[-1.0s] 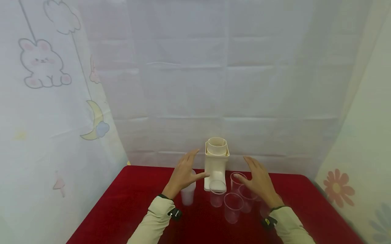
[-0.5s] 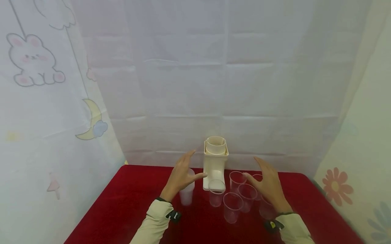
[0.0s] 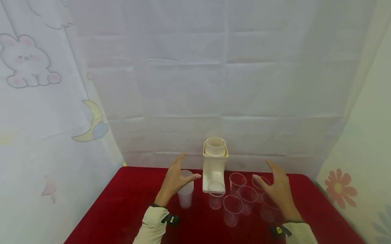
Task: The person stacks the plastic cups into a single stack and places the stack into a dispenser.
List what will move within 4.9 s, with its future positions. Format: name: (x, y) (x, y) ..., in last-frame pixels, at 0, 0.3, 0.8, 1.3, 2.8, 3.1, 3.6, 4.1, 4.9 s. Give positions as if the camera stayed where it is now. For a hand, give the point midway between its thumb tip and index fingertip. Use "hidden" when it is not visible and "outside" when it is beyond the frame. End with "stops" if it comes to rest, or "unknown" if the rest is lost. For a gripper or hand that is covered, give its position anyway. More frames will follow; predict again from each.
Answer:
clear plastic cup: (269, 208) (269, 208) (269, 208) (269, 208) (269, 208) (269, 208) (270, 205) (271, 204) (274, 200)
left hand: (198, 166) (191, 164) (188, 166) (186, 174) (192, 181) stops
right hand: (266, 170) (272, 170) (277, 172) (283, 178) (279, 200) (277, 202) (274, 202) (275, 200) (279, 196)

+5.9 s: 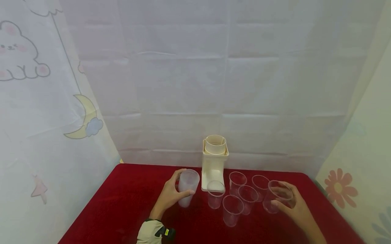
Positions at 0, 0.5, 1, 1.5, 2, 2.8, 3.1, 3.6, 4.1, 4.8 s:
clear plastic cup: (277, 197) (273, 191) (267, 186) (260, 183) (257, 181) (250, 177) (249, 177) (246, 175) (242, 174) (234, 172)
right hand: (282, 191) (278, 187) (272, 182) (265, 177) (263, 175) (255, 172) (254, 172) (251, 170) (247, 169) (238, 168)

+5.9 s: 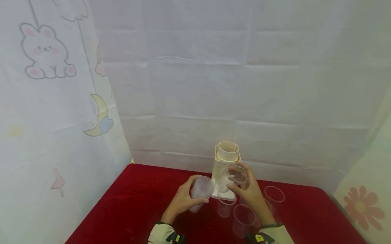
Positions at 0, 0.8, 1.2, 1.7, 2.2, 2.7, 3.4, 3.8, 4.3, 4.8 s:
clear plastic cup: (233, 178) (224, 177) (220, 177) (218, 173) (215, 175) (213, 177) (210, 179) (209, 180) (207, 181) (206, 182)
right hand: (237, 175) (229, 174) (226, 173) (222, 170) (220, 171) (218, 173) (215, 175) (214, 177) (212, 178) (211, 179)

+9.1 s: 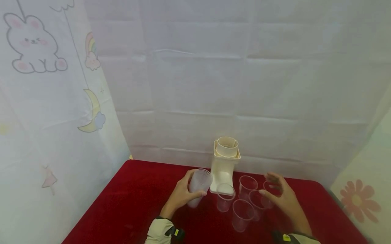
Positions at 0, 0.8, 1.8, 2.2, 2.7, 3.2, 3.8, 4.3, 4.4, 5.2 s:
right hand: (269, 182) (275, 183) (278, 195) (278, 199) (275, 203) (269, 203) (262, 199) (263, 200) (264, 200) (269, 198)

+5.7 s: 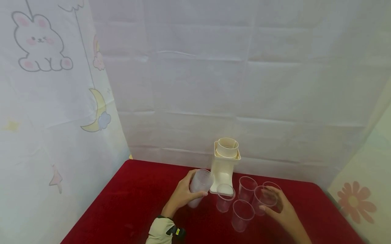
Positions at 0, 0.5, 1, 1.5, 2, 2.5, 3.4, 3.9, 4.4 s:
clear plastic cup: (264, 201) (266, 197) (268, 193) (268, 190) (264, 186) (262, 184) (257, 181) (253, 179) (250, 177)
right hand: (269, 196) (270, 193) (274, 190) (273, 187) (271, 183) (270, 181) (265, 179) (261, 177) (258, 176)

